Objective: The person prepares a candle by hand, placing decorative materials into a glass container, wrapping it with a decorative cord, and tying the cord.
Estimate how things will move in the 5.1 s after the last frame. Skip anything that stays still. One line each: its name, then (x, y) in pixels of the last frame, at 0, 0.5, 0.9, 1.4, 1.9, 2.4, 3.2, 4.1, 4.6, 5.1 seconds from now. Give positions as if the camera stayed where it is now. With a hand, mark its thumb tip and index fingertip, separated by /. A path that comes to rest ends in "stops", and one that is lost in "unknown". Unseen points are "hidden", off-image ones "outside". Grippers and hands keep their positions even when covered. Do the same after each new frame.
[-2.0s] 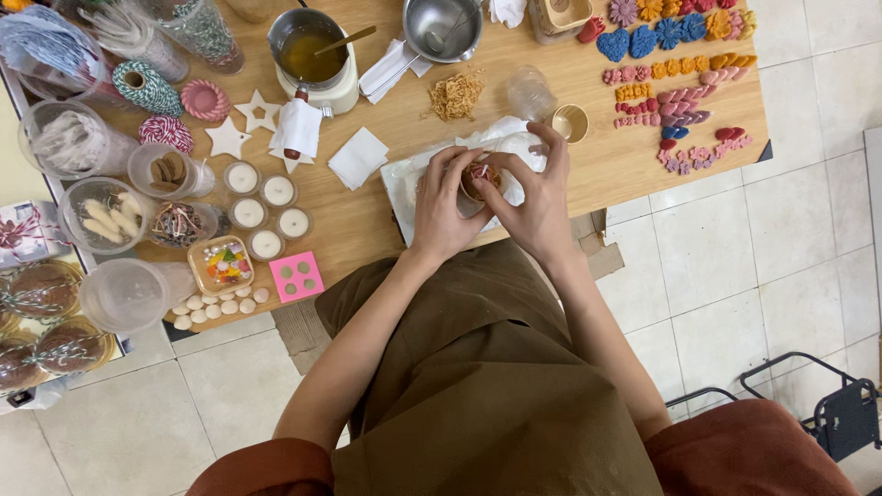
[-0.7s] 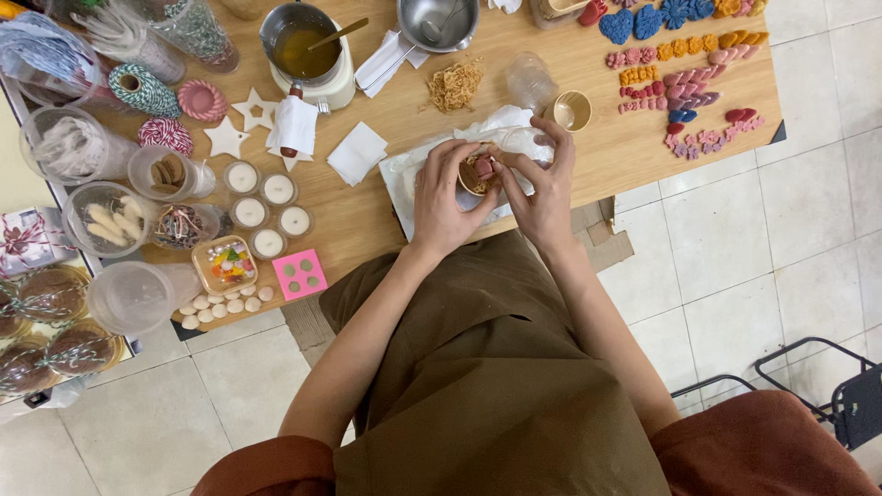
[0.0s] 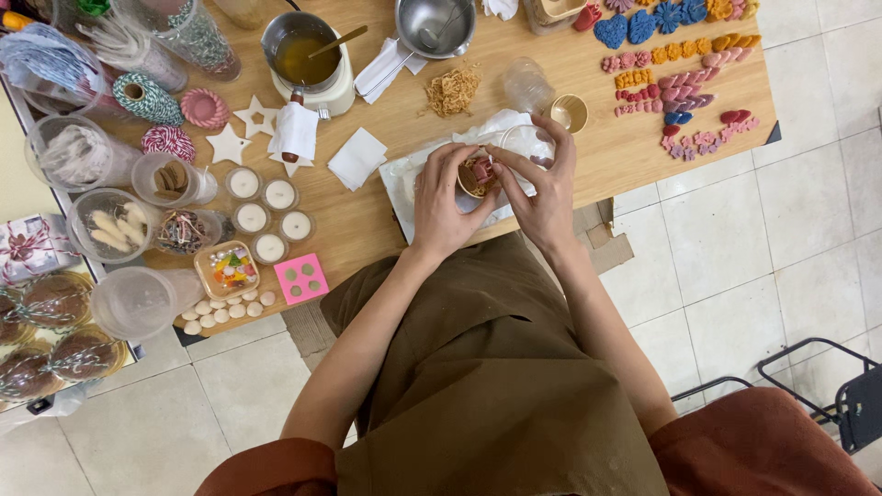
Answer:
clear plastic dome lid: (525, 149) (547, 147) (494, 171) (493, 161) (483, 167) (481, 168) (480, 166) (487, 160) (482, 166) (482, 166)
left hand: (495, 193)/(472, 146) (497, 190)/(470, 145) (492, 197)/(467, 143) (489, 196)/(466, 145) (486, 199)/(461, 145) (488, 207)/(459, 142) (483, 201)/(461, 139) (490, 206)/(450, 139) (475, 200)/(439, 143) (418, 203)/(389, 166)
right hand: (495, 169)/(493, 149) (524, 170)/(547, 122) (483, 198)/(509, 147) (479, 182)/(503, 129) (476, 193)/(490, 135) (472, 195)/(484, 138) (469, 194)/(481, 138) (513, 181)/(529, 134) (514, 175)/(521, 132) (571, 93)/(567, 79)

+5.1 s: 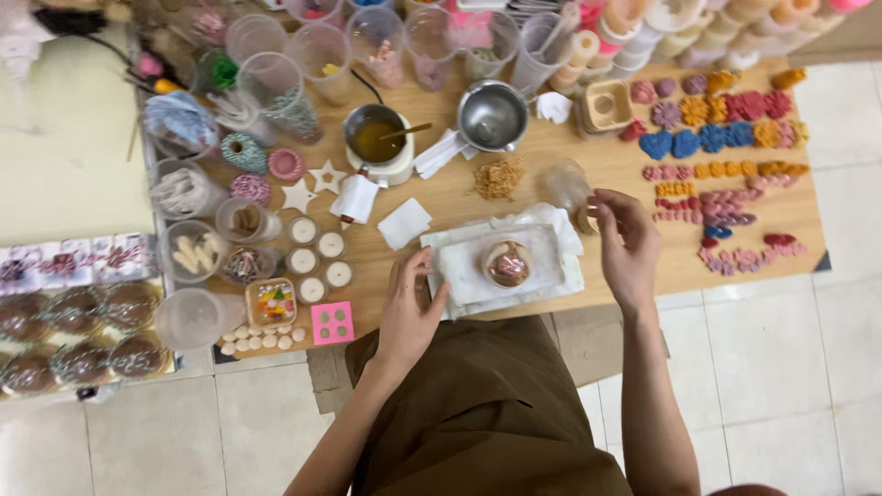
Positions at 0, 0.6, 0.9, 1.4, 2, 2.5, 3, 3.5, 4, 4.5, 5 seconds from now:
length of green and white twine: hidden hidden (273, 114) (299, 108) (324, 169) (381, 249) (394, 316) (457, 311) (478, 306) (425, 304) (444, 336)
left hand: (448, 285)/(429, 250) (305, 159)/(276, 134) (281, 110)/(273, 105) (297, 116)/(293, 105) (278, 102)/(283, 92) (262, 113)/(277, 102) (254, 192)/(259, 188) (230, 260)/(240, 259) (201, 262)/(213, 261) (148, 263)/(162, 273) (86, 292)/(100, 287)
right hand: (600, 210)/(597, 197) (504, 235)/(500, 224) (496, 242)/(493, 230) (310, 145)/(292, 80) (329, 204)/(335, 217) (442, 337)/(450, 347) (517, 391)/(501, 378) (629, 305)/(626, 289) (724, 303)/(711, 303) (640, 320)/(632, 298) (730, 351)/(743, 381)

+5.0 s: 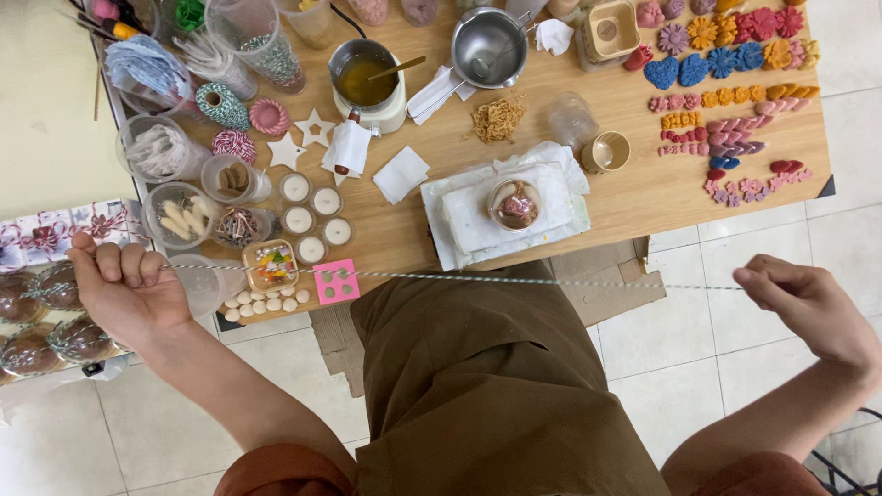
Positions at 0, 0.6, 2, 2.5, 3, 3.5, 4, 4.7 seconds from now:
length of green and white twine: (455, 277) (466, 252) (481, 223) (476, 218) (451, 216) (451, 224) (432, 216) (420, 224)
left hand: (72, 253)/(86, 247) (369, 186)/(402, 195) (480, 219)/(488, 244) (476, 210)/(498, 215) (447, 197)/(474, 199) (444, 198)/(474, 196) (355, 171)/(386, 159) (261, 174)/(281, 155)
right hand: (743, 276)/(755, 305) (527, 268)/(532, 260) (498, 216)/(492, 192) (490, 210)/(494, 174) (444, 251)/(445, 225) (461, 238)/(460, 236) (496, 262)/(488, 253) (572, 272)/(563, 266)

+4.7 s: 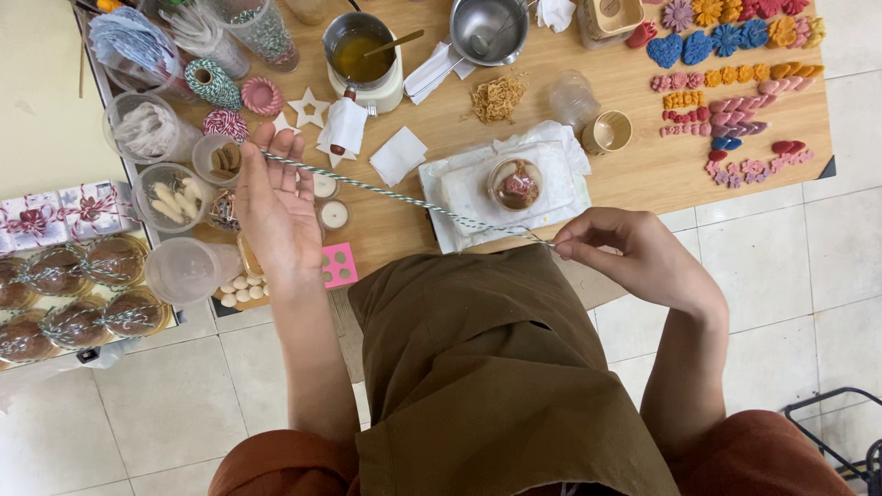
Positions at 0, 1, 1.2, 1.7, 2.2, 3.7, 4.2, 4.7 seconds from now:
small gold cup with shredded filler: (514, 185) (514, 185) (514, 185) (514, 185) (514, 185) (513, 198) (517, 181) (484, 153)
clear plastic dome lid: (515, 183) (515, 183) (515, 183) (515, 183) (515, 183) (513, 201) (518, 182) (485, 155)
small pink molded candle: (517, 185) (517, 185) (517, 185) (517, 185) (517, 185) (514, 210) (523, 191) (493, 162)
length of green and white twine: (413, 201) (438, 194) (476, 205) (515, 191) (511, 194) (547, 186) (519, 176) (487, 193)
left hand: (246, 150)/(266, 131) (268, 167)/(284, 153) (341, 186)/(308, 161) (491, 175)/(490, 157) (481, 169)/(466, 142) (514, 206)/(514, 188) (517, 187)/(499, 166) (485, 157)/(462, 147)
right hand: (569, 249)/(560, 243) (617, 193)/(618, 216) (599, 211)/(599, 229) (546, 196)/(552, 193) (538, 182)/(544, 177) (555, 191)/(549, 183) (514, 185)/(507, 177) (500, 213)/(495, 208)

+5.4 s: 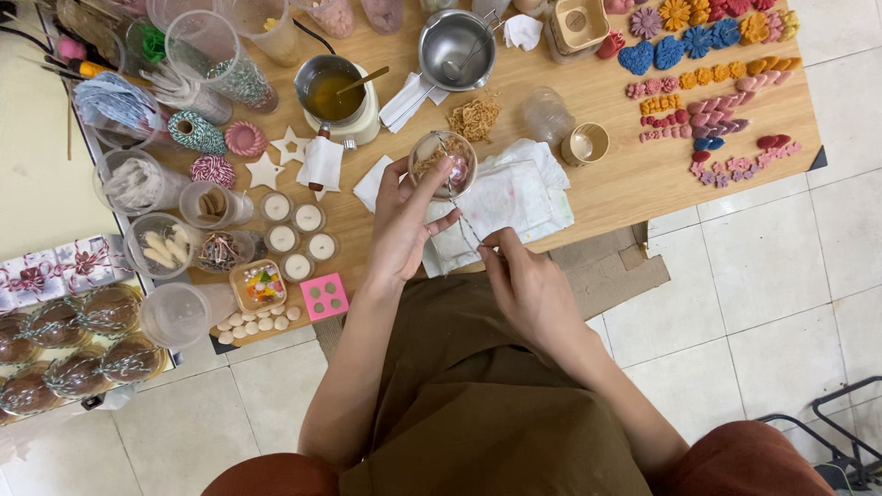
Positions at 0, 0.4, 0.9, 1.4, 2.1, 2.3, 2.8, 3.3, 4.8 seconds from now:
small gold cup with shredded filler: (442, 164) (443, 163) (432, 151) (436, 157) (448, 201) (448, 209) (459, 218) (474, 217) (485, 226)
clear plastic dome lid: (444, 164) (444, 163) (434, 150) (437, 157) (448, 202) (448, 209) (459, 218) (474, 216) (487, 224)
small pink molded candle: (453, 168) (454, 167) (441, 156) (445, 162) (452, 205) (452, 213) (463, 223) (477, 221) (491, 228)
length of green and white twine: (459, 215) (464, 212) (442, 229) (443, 190) (446, 201) (446, 210) (460, 212) (477, 211) (468, 215)
left hand: (442, 165)/(426, 158) (440, 161)/(427, 157) (421, 147)/(416, 144) (424, 158)/(421, 148) (436, 194)/(438, 197) (439, 201)/(440, 205) (455, 215)/(449, 214) (474, 213)/(464, 195) (456, 204)/(454, 203)
right hand: (484, 256)/(494, 252) (487, 264)/(490, 253) (462, 305)/(464, 299) (462, 235)/(460, 190) (466, 209)/(453, 211) (476, 202)/(455, 207) (484, 205)/(485, 224) (495, 208)/(489, 222) (486, 255)/(478, 200)

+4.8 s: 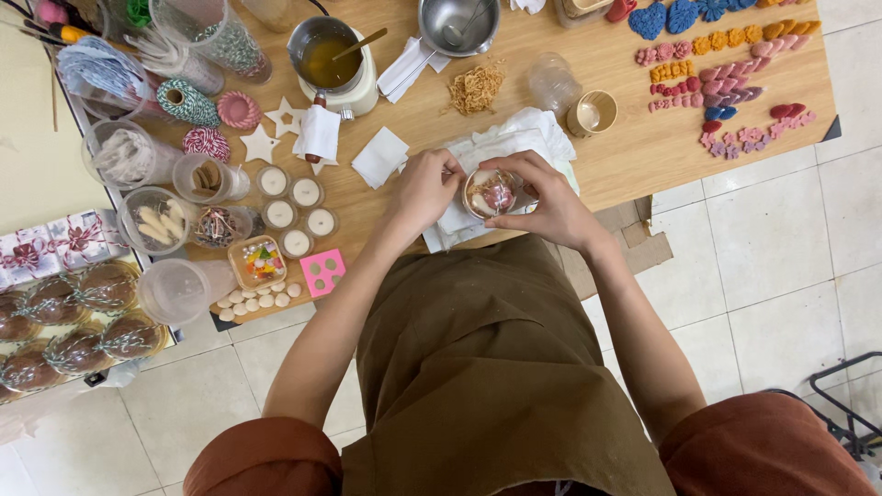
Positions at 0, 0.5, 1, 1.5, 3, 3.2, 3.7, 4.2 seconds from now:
length of green and white twine: (471, 185) (466, 184) (477, 184) (486, 190) (503, 163) (494, 171) (499, 173) (490, 182)
left hand: (459, 174)/(456, 173) (453, 166)/(447, 164) (434, 162)/(419, 164) (404, 138)/(405, 163) (490, 158)/(486, 151) (492, 166)/(484, 160) (497, 184)/(492, 178) (474, 200)/(465, 196)
right hand: (490, 227)/(482, 169) (485, 225)/(480, 162) (531, 210)/(522, 157) (579, 175)/(584, 167) (520, 169)/(531, 159) (510, 193)/(519, 179) (510, 167)/(497, 145) (538, 169)/(539, 168)

